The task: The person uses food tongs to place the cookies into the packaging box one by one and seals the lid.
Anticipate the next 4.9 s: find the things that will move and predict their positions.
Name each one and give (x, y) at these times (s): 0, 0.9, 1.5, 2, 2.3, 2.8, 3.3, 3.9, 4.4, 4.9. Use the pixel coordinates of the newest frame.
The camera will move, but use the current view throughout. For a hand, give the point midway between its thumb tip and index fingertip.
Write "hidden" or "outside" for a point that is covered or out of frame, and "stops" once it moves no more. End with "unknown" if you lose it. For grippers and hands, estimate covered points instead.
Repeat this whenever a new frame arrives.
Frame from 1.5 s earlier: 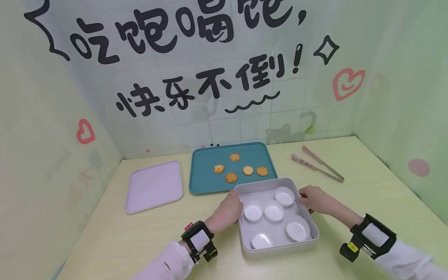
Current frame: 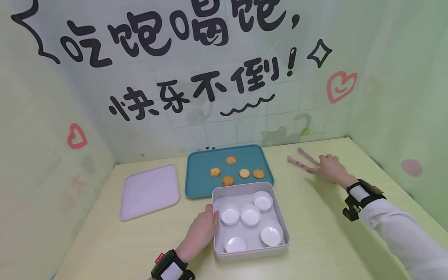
pink food tongs: (312, 163) (308, 160) (283, 168) (281, 169) (281, 169) (280, 169) (277, 165) (256, 200) (251, 203) (249, 197)
round golden speckled cookie: (259, 173) (259, 173) (259, 173) (259, 173) (259, 173) (257, 173) (253, 167) (229, 209) (226, 212) (224, 212)
right hand: (305, 166) (307, 164) (282, 171) (280, 173) (280, 174) (268, 172) (277, 172) (259, 202) (252, 205) (253, 198)

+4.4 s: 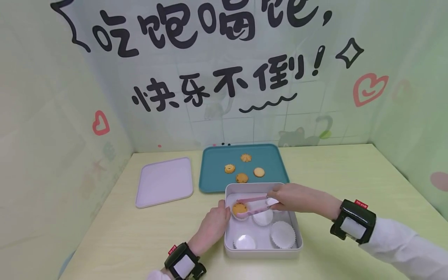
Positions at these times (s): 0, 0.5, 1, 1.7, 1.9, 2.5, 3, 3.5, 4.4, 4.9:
pink food tongs: (268, 203) (267, 196) (281, 167) (283, 169) (282, 169) (281, 169) (290, 165) (304, 194) (269, 170) (262, 172)
plain round cookie: (259, 172) (259, 172) (259, 172) (259, 172) (259, 172) (259, 172) (264, 166) (278, 206) stops
right hand: (269, 205) (270, 198) (285, 173) (282, 174) (281, 173) (281, 173) (292, 172) (306, 195) (270, 174) (260, 176)

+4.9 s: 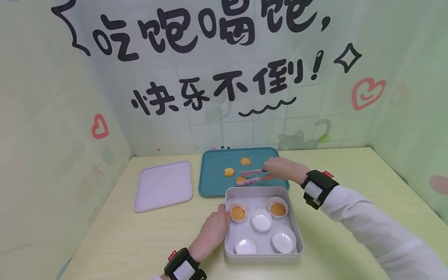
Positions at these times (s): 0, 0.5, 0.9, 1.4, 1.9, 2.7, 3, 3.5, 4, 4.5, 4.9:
pink food tongs: (262, 175) (261, 176) (264, 173) (284, 175) (294, 211) (288, 184) (275, 165) (265, 161) stops
chocolate chip cookie: (242, 181) (240, 181) (243, 177) (255, 174) (263, 213) (261, 223) stops
right hand: (260, 179) (260, 181) (265, 177) (288, 181) (296, 213) (291, 187) (276, 168) (265, 166) stops

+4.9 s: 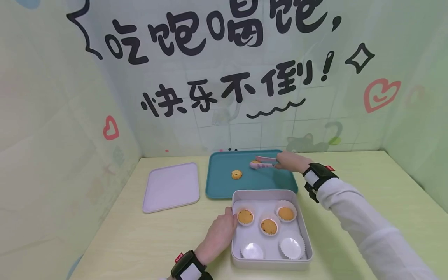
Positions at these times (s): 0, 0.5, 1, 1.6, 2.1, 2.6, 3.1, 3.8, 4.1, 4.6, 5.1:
pink food tongs: (274, 163) (277, 164) (276, 166) (275, 165) (276, 167) (274, 167) (278, 166) (288, 200) (285, 227) (281, 233) (268, 172)
flower-shaped cookie: (255, 163) (256, 167) (256, 167) (255, 166) (257, 168) (256, 168) (259, 168) (256, 201) (252, 233) (252, 250) (252, 250)
right hand: (273, 168) (276, 169) (276, 171) (274, 171) (277, 171) (275, 169) (278, 170) (287, 200) (286, 226) (283, 230) (270, 177)

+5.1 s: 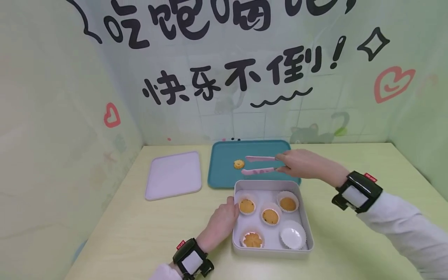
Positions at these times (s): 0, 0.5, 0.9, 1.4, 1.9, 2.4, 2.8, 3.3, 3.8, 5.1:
pink food tongs: (272, 164) (262, 158) (258, 159) (258, 159) (277, 164) (319, 208) (329, 228) (330, 200) (333, 164) (325, 169)
swirled butter cookie: (239, 164) (239, 164) (239, 164) (239, 163) (252, 165) (283, 208) (293, 231) (293, 240) stops
right hand: (274, 169) (263, 163) (259, 164) (259, 164) (279, 168) (321, 209) (329, 228) (329, 201) (324, 163) (311, 170)

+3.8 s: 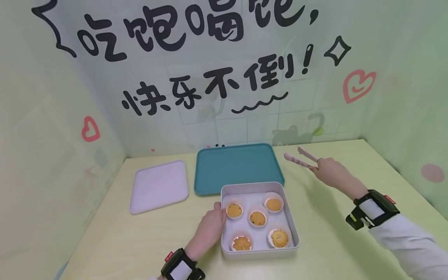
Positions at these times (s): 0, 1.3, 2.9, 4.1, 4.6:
pale lavender square lid: (160, 187) (160, 187) (162, 188) (244, 168) (255, 177)
pink food tongs: (309, 162) (304, 168) (310, 171) stops
left hand: (221, 206) (221, 206) (136, 209) (207, 187) (218, 194)
right hand: (302, 162) (291, 169) (281, 204) (281, 202) (277, 169)

